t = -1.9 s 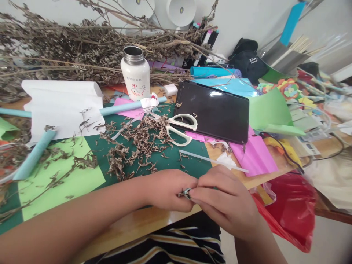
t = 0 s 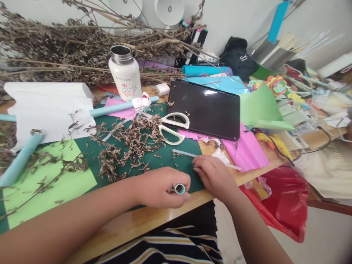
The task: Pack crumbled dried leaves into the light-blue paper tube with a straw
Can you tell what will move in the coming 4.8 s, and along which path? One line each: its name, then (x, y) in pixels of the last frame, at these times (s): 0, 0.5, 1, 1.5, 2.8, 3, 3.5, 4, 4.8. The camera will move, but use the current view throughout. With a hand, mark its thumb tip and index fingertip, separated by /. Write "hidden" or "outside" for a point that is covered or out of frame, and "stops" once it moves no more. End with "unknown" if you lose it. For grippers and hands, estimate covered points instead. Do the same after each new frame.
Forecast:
right hand: (198, 167)/(196, 169) (202, 189)/(194, 189) (191, 197)/(188, 200) (183, 193)/(182, 193) (189, 188)/(187, 193) (185, 192)/(181, 191) (181, 193)/(175, 192) (193, 189)/(183, 196) (253, 219)/(220, 204)

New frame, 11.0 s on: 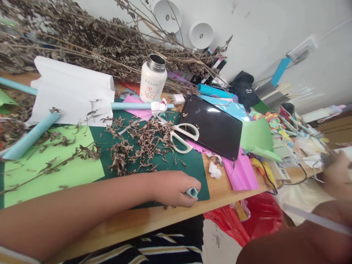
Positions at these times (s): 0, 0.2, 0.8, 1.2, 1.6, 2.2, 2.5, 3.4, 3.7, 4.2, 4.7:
light-blue paper tube: (192, 192) (189, 198) (156, 161) (139, 159) (124, 158) (107, 156) (111, 154) (113, 160) (117, 163) (116, 162) (119, 159)
translucent plastic straw: hidden (259, 156) (209, 162) stops
pinch of dried leaves: hidden hidden hidden hidden hidden (138, 151) (141, 153) (139, 157) (142, 159) (141, 157) (144, 157)
left hand: (192, 200)/(186, 199) (200, 214)/(183, 202) (161, 164)/(154, 166) (128, 138)/(122, 143) (134, 142)/(121, 147) (121, 149)/(112, 158) (136, 165)/(137, 148) (131, 152)/(131, 159) (133, 156)/(133, 163) (134, 154)/(135, 163) (139, 156)/(140, 155)

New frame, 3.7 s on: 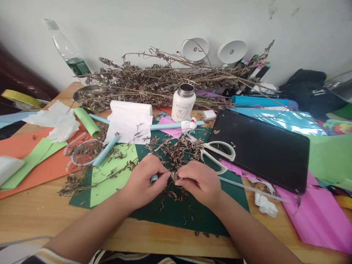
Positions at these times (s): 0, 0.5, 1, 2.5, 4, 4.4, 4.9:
light-blue paper tube: (154, 177) (154, 177) (156, 175) hidden (174, 182) stops
pinch of dried leaves: (174, 177) (173, 175) (175, 174) (175, 179) (185, 179) stops
left hand: (167, 173)/(167, 179) (168, 172)/(168, 179) (171, 174)/(172, 173) (172, 177)/(170, 187) (167, 172)/(175, 155) (175, 186)/(184, 175) (173, 184)/(187, 172)
right hand: (176, 182)/(179, 179) (178, 180)/(172, 172) (180, 173)/(173, 171) (177, 179)/(173, 175) (191, 174)/(184, 177) (189, 177)/(184, 176) (184, 184)/(186, 185)

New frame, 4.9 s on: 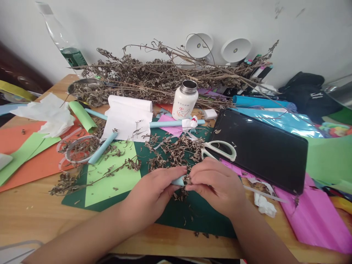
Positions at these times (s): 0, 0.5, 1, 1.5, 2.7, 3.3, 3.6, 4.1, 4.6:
light-blue paper tube: (178, 181) (178, 181) (174, 177) (159, 159) hidden (226, 140) (218, 139) (199, 147) (201, 145)
dried leaf sprig: hidden hidden hidden hidden (163, 169) (236, 161) (230, 163) (215, 159) (211, 156)
left hand: (174, 184)/(189, 171) (173, 184)/(188, 172) (166, 179)/(183, 170) (154, 158)/(166, 154) unknown
right hand: (186, 185)/(190, 185) (198, 184)/(192, 179) (187, 190)/(174, 179) (170, 186)/(169, 164) (168, 169)/(163, 167) (237, 161)/(234, 154) (230, 169)/(227, 163) (211, 166)/(210, 144) (209, 164)/(207, 176)

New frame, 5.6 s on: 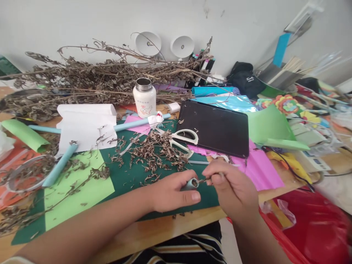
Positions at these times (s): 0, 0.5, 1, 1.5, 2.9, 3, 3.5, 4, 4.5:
dried leaf sprig: (205, 179) (198, 185) (193, 183) (195, 186) (196, 183) (195, 182) (196, 185) (196, 188) (199, 187)
left hand: (205, 198)/(197, 192) (191, 187)/(202, 192) (190, 185)/(193, 195) (198, 190)/(200, 194) (194, 179)/(194, 187) (195, 180)/(195, 187) (197, 182)/(195, 190) (192, 186)/(195, 190) (199, 183)/(196, 187)
right hand: (212, 173)/(203, 176) (195, 182)/(193, 185) (198, 191)/(192, 190) (199, 191)/(197, 183) (201, 187)/(196, 181) (201, 189)/(195, 184) (196, 189)/(196, 190) (197, 189)/(197, 188) (201, 196)/(198, 190)

